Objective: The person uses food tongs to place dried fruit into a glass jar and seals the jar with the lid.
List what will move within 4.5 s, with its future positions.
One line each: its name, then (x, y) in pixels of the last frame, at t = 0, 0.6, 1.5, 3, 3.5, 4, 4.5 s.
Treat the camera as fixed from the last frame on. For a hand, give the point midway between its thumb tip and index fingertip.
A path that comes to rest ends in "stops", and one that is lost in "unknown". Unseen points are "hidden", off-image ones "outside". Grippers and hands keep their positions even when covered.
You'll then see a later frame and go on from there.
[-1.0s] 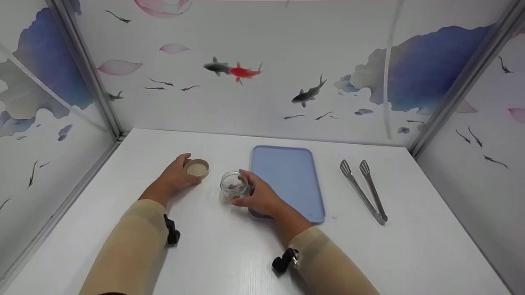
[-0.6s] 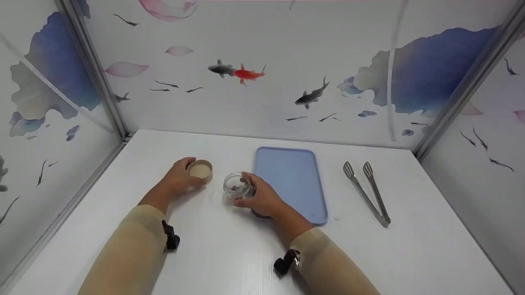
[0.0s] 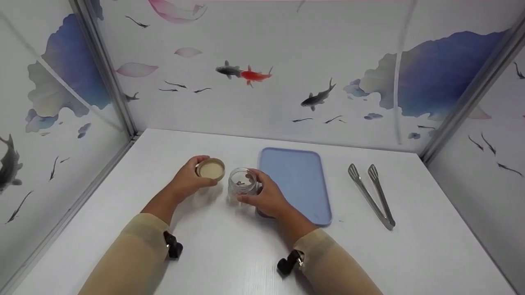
beige jar lid: (211, 170) (212, 169) (213, 167) (229, 180) stops
left hand: (217, 170) (220, 167) (219, 167) (238, 177) stops

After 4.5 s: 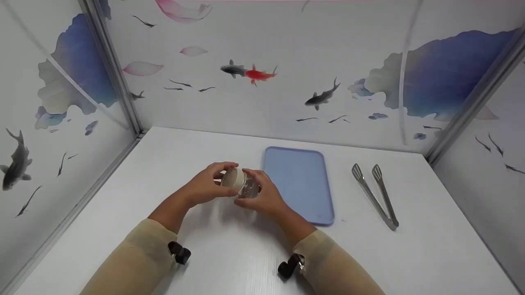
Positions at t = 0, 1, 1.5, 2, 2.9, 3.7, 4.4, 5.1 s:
beige jar lid: (233, 180) (233, 181) (233, 181) (233, 181) (234, 183) (235, 177) (241, 166) (242, 170)
right hand: (243, 185) (242, 186) (242, 186) (242, 187) (242, 187) (244, 184) (252, 171) (253, 174)

